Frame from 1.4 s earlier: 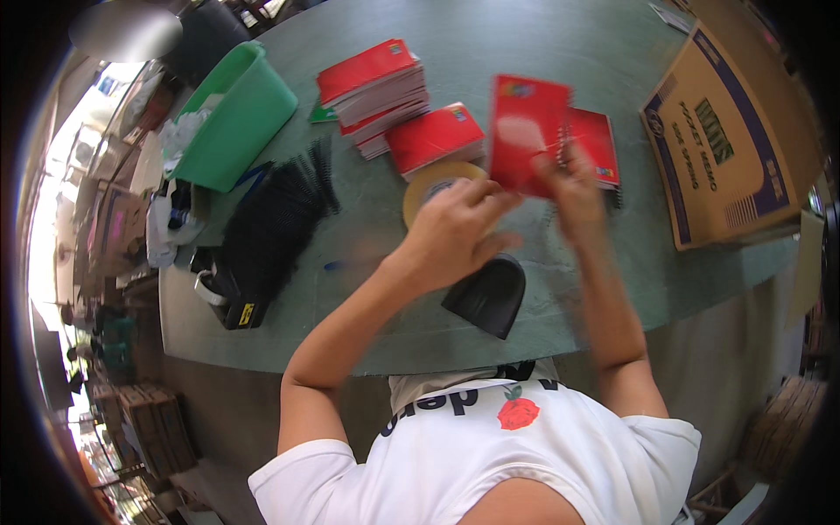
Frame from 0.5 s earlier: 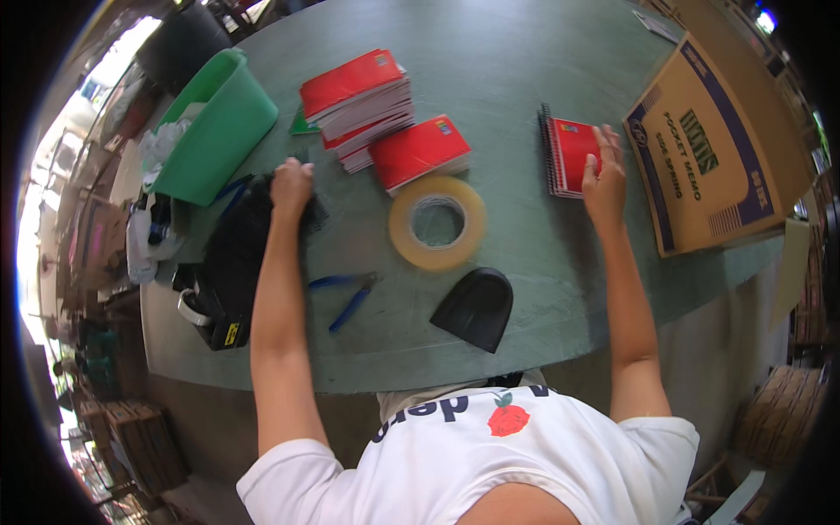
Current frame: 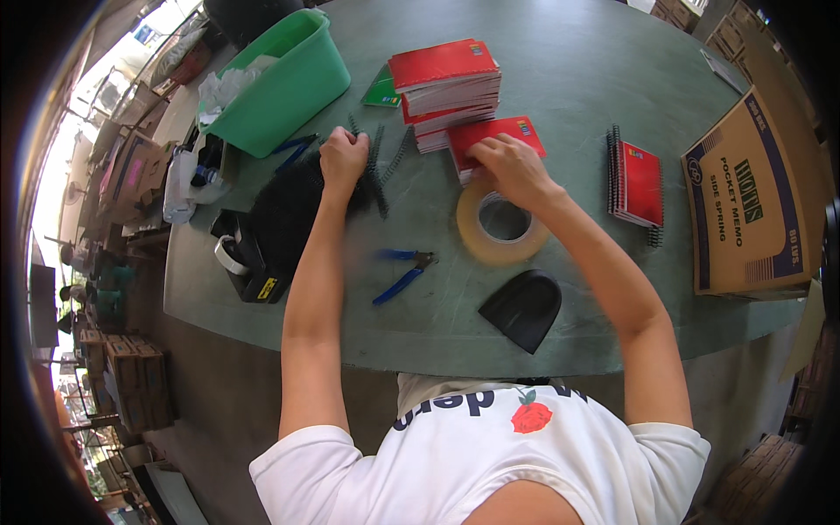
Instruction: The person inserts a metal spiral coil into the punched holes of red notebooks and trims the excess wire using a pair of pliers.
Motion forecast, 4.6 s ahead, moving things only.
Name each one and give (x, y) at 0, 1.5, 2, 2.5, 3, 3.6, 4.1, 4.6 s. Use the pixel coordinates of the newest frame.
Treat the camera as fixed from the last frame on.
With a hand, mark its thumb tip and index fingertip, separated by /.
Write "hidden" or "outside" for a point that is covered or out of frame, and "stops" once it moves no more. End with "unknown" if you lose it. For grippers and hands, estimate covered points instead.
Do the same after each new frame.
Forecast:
red notebook: (495, 142) (517, 195) (511, 194) (517, 187) (520, 201) (518, 201) (511, 203) (516, 212)
black spiral coil: (357, 142) (429, 187) (424, 183) hidden hidden hidden hidden (492, 198)
black rounded rubber pad: (524, 310) (524, 310) (529, 309) (441, 172) (457, 168) (513, 226) (528, 232) (523, 306)
left hand: (360, 137)/(352, 141) (454, 186)/(444, 177) (510, 293)/(514, 264) (441, 182)/(450, 151) (463, 175)/(473, 153) (493, 174)/(500, 154) (523, 201)/(531, 181) (520, 210)/(526, 196)
right hand: (480, 168)/(474, 157) (476, 188)/(474, 179) (466, 186)/(469, 168) (530, 190)/(524, 175) (534, 201)/(526, 189) (536, 209)/(529, 193) (530, 210)/(521, 191) (534, 215)/(531, 194)

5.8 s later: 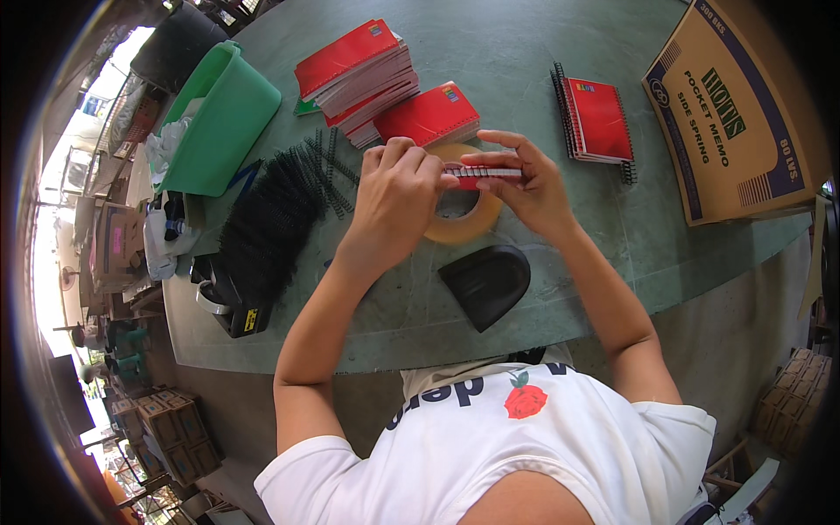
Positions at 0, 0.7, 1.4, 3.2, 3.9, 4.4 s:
red notebook: (470, 179) (473, 183) (437, 179) (593, 120) stops
red notebook: (427, 115) (427, 115) (427, 115) (424, 122) (424, 124) (440, 158)
black spiral coil: (440, 175) (439, 181) (429, 162) (564, 116) stops
black spiral coil: hidden hidden hidden (332, 163) (329, 181) (356, 194)
left hand: (457, 185)/(446, 158) (475, 184)/(463, 160) (515, 187)/(517, 175) (344, 170)/(327, 184) (340, 182)/(335, 169) (372, 194)/(376, 187)
right hand: (478, 180)/(473, 162) (496, 174)/(486, 160) (509, 184)/(509, 174) (419, 152)/(405, 139) (420, 152)/(413, 140) (419, 165)/(407, 156)

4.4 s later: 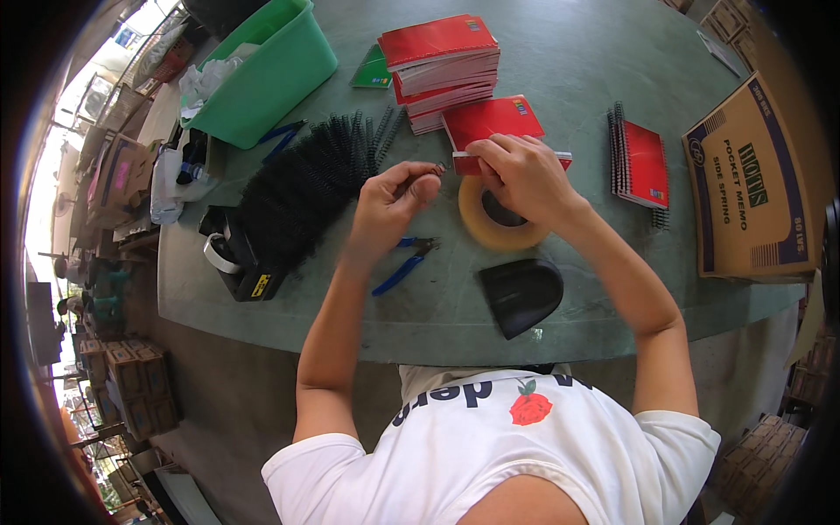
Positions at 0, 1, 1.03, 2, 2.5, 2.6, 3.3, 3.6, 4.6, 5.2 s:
red notebook: (512, 163) (508, 167) (508, 167) (511, 171) (512, 171) (508, 172) (504, 165) (518, 173) (537, 180) (528, 179)
black spiral coil: (417, 176) (425, 164) (425, 164) (421, 159) (422, 162) (421, 162) (414, 159) hidden hidden (460, 168)
black rounded rubber pad: (521, 295) (521, 295) (521, 295) (521, 295) (521, 295) (521, 295) (512, 245) (437, 151) (495, 184) (506, 295)
blue-handled pliers: (406, 257) (406, 257) (406, 257) (427, 175) (421, 246) (420, 259) (420, 259) (420, 259) (420, 259) (424, 246)
left hand: (436, 180)/(438, 174) (441, 180)/(434, 151) (442, 189)/(437, 157) (421, 201)/(408, 171) (443, 227)/(437, 199) (447, 184)/(442, 160) (493, 253)/(496, 213) (441, 177)/(447, 143) (503, 178)/(515, 159) (476, 216)/(486, 184)
right hand: (486, 163)/(476, 152) (466, 160)/(461, 145) (465, 160)/(461, 145) (467, 158)/(466, 144) (465, 162)/(463, 149) (467, 161)/(466, 152) (511, 155)/(505, 144) (526, 168)/(516, 152) (537, 179)/(527, 164) (525, 177)/(522, 158)

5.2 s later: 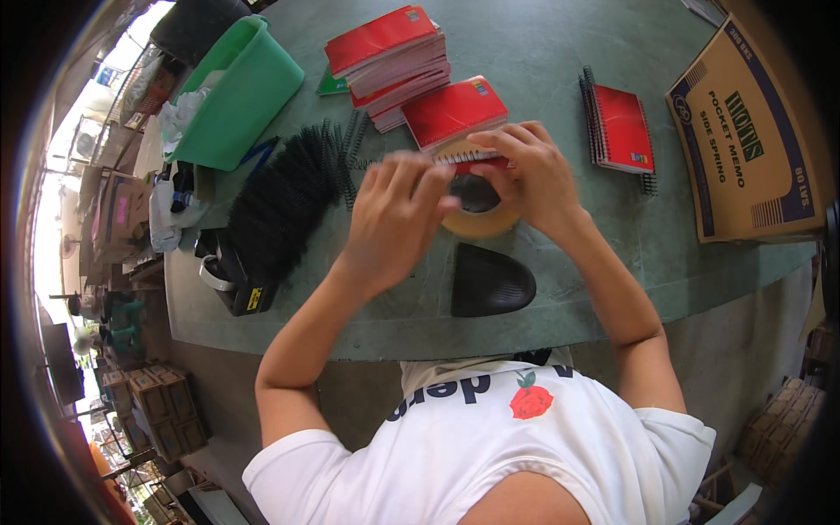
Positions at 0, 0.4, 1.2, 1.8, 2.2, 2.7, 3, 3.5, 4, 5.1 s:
red notebook: (472, 163) (451, 167) (454, 158) (479, 160) (485, 158) (501, 158) (497, 160) (515, 165) (469, 165) (627, 127)
black spiral coil: (417, 161) (401, 168) (402, 145) (406, 154) (417, 144) (442, 148) (460, 151) (491, 158) (458, 152) (599, 117)
black rounded rubber pad: (491, 280) (491, 280) (491, 280) (496, 292) (462, 193) (483, 196) (500, 192) (500, 284) stops
blue-handled pliers: (389, 245) (390, 234) (424, 186) (365, 243) stops
left hand: (441, 207)/(445, 173) (385, 252)/(389, 216) (407, 212)/(398, 187) (509, 287)/(521, 253) (456, 180)/(456, 146) (466, 158)/(477, 130) (487, 161)/(498, 135) (509, 184)/(508, 162) (540, 178)/(544, 165) (422, 211)/(424, 192)
right hand: (487, 160)/(480, 141) (461, 161)/(463, 145) (466, 155)/(464, 141) (506, 157)/(499, 142) (504, 157)/(496, 143) (513, 167)/(505, 151) (513, 174)/(501, 155) (520, 168)/(511, 146) (529, 177)/(520, 164) (649, 126)/(650, 111)

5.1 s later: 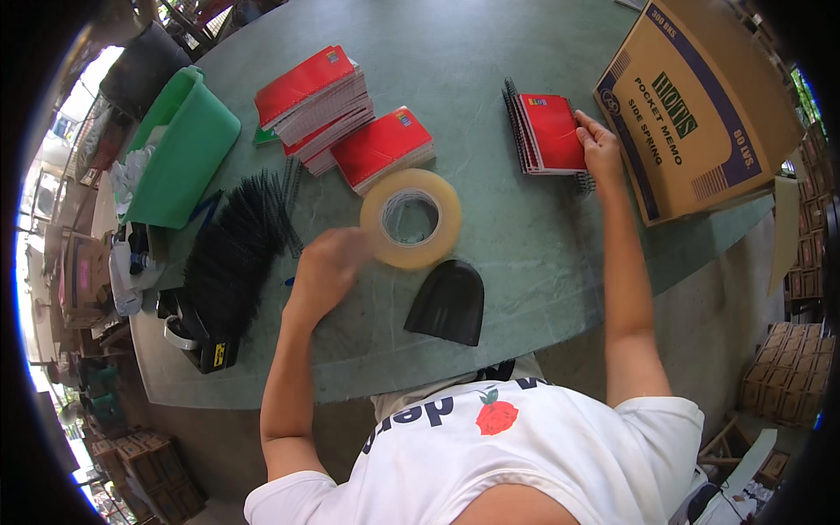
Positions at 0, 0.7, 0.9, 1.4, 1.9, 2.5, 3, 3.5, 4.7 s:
red notebook: (381, 146) (381, 146) (381, 146) (378, 146) (375, 141) (413, 189) (409, 193) (401, 199) (388, 193)
black spiral coil: hidden hidden hidden (287, 186) (257, 208) (292, 215) (343, 215) (334, 226) (339, 196)
black rounded rubber pad: (448, 303) (448, 303) (448, 303) (448, 303) (448, 303) (448, 303) (448, 303) (448, 303) (300, 223)
left hand: (362, 249)/(362, 230) (308, 211)/(291, 214) (317, 201)/(299, 207) (305, 211)/(290, 212) (250, 214)/(243, 222) (297, 213)/(298, 195) (350, 215)/(345, 209) (338, 228)/(331, 214) (344, 237)/(342, 205)
right hand: (576, 125)/(577, 110) (521, 169)/(513, 155) (429, 168)/(412, 162) (386, 179)/(363, 161) (376, 162)/(363, 150) (390, 190)/(375, 182) (370, 197)/(364, 189) (368, 217)/(355, 205) (393, 186)/(382, 173)

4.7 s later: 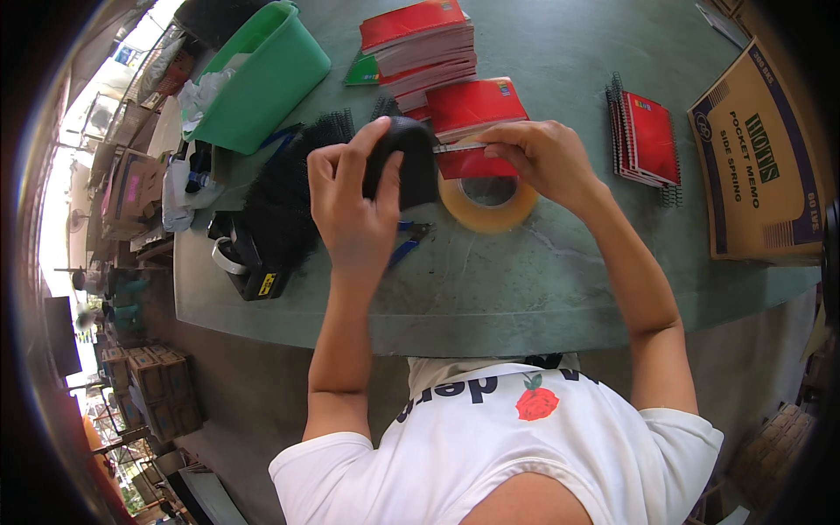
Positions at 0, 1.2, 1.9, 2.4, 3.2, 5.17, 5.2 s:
red notebook: (488, 157) (493, 164) (494, 163) (500, 150) (503, 153) stops
black spiral coil: (440, 148) (418, 162) (448, 158) (427, 155) (416, 159) (443, 146) (444, 147)
black rounded rubber pad: (400, 164) (480, 280) (502, 297) (502, 297) (508, 299) (492, 186) (494, 185)
left hand: (438, 190)/(445, 157) (487, 236)/(491, 213) (443, 170)/(442, 156) (445, 165)/(430, 144) (509, 291)/(508, 253) (463, 148)/(471, 123) (463, 148)/(472, 123)
right hand: (494, 152)/(486, 137) (499, 155)/(489, 144) (482, 165)/(473, 155) (471, 154)/(463, 135) (473, 151)/(475, 143) (514, 160)/(509, 143) (515, 159)/(509, 143)

